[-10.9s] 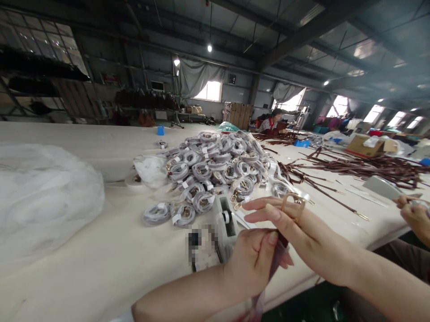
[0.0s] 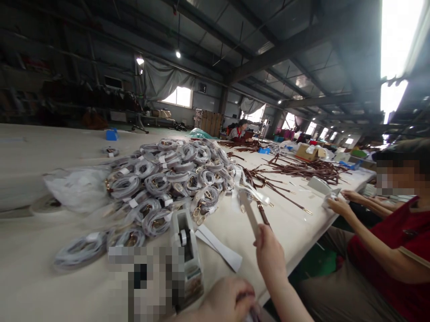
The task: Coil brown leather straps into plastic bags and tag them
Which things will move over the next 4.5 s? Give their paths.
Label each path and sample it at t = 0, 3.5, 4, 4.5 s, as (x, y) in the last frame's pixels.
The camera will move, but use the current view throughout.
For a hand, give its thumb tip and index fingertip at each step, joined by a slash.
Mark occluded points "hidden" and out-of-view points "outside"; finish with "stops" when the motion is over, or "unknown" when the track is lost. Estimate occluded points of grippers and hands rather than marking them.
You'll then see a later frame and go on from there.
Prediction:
brown leather strap in plastic sleeve: (254, 313) (269, 305) outside outside
white paper strip: (249, 213) (272, 319) (267, 313) (268, 316)
left hand: (257, 293)/(256, 297) outside outside outside

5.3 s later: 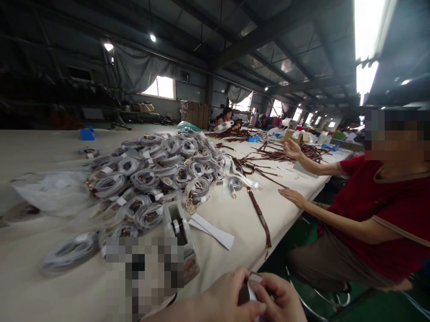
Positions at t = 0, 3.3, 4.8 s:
brown leather strap in plastic sleeve: (249, 297) (246, 316) hidden
left hand: (258, 312)/(250, 289) (249, 305)/(264, 292) (254, 281)/(254, 280)
right hand: (251, 283)/(250, 298) (259, 290)/(247, 291) (216, 253)/(212, 245)

